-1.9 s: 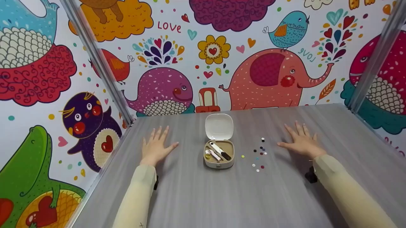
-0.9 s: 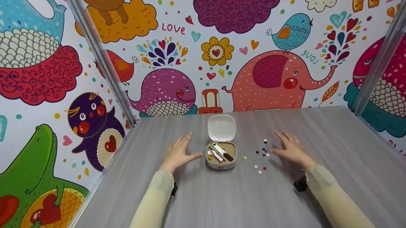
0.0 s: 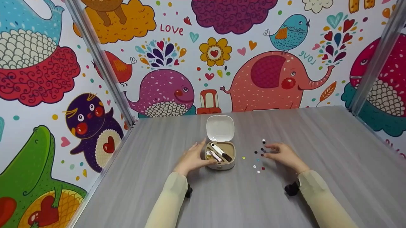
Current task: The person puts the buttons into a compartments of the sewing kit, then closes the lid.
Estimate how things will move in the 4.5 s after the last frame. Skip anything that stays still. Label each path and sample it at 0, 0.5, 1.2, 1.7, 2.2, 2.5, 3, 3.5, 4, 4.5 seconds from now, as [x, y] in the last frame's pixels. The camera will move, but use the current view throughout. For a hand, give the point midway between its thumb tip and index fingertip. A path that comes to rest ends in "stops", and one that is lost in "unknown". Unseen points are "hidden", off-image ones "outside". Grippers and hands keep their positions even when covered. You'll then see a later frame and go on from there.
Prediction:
red button: [263, 168] [263, 168] [263, 168] [262, 168] [262, 167] [263, 168] [264, 168] [264, 166] [265, 161] [258, 157]
right hand: [264, 153] [263, 162] [262, 169] [261, 170] [262, 170] [262, 170] [264, 172] [264, 168] [265, 162] [258, 158]

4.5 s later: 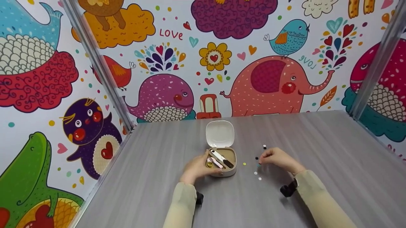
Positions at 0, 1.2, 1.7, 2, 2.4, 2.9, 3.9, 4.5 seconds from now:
red button: [259, 163] [245, 159] [240, 158] [237, 159] [234, 159] stops
right hand: [259, 164] [245, 161] [239, 161] [236, 161] [234, 161] [233, 162] [231, 162] [244, 154]

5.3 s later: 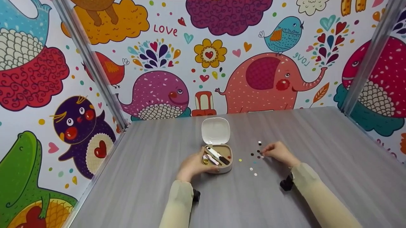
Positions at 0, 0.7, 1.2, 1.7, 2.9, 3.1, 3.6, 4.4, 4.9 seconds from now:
pale pink button: [262, 157] [262, 157] [262, 157] [263, 156] [262, 154] [262, 153] [261, 153] [255, 150] [247, 150]
right hand: [263, 156] [262, 160] [262, 160] [263, 160] [263, 156] [262, 156] [262, 155] [256, 153] [248, 153]

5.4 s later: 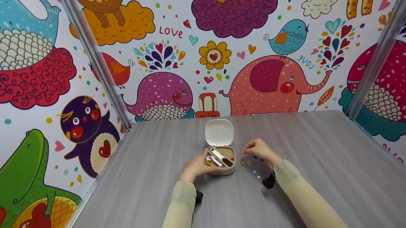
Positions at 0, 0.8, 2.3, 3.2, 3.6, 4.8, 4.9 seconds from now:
pale pink button: [243, 153] [234, 153] [229, 158] stops
right hand: [243, 156] [234, 157] [231, 157] [260, 153] [264, 156] stops

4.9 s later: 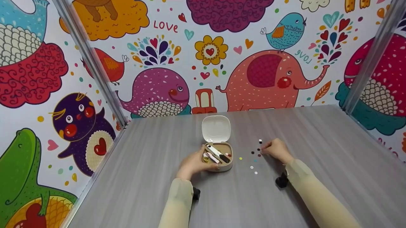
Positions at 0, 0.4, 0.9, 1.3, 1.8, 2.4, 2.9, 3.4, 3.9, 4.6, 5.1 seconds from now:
dark blue button: [261, 151] [262, 151] [261, 148] [261, 144] [256, 144] [247, 146] [243, 147] [238, 148] [235, 148] [231, 149] [230, 150]
right hand: [261, 154] [263, 155] [263, 151] [263, 147] [257, 146] [248, 149] [244, 150] [239, 150] [236, 150] [231, 152] [230, 154]

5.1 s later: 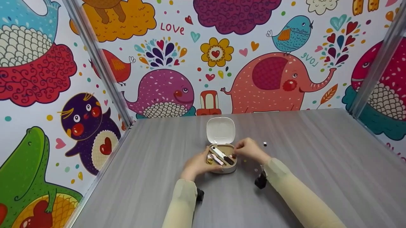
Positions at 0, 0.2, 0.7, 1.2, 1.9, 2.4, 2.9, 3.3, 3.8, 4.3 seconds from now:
right hand: [234, 156] [233, 156] [233, 157] [233, 156] [241, 149] [262, 144] [266, 150] stops

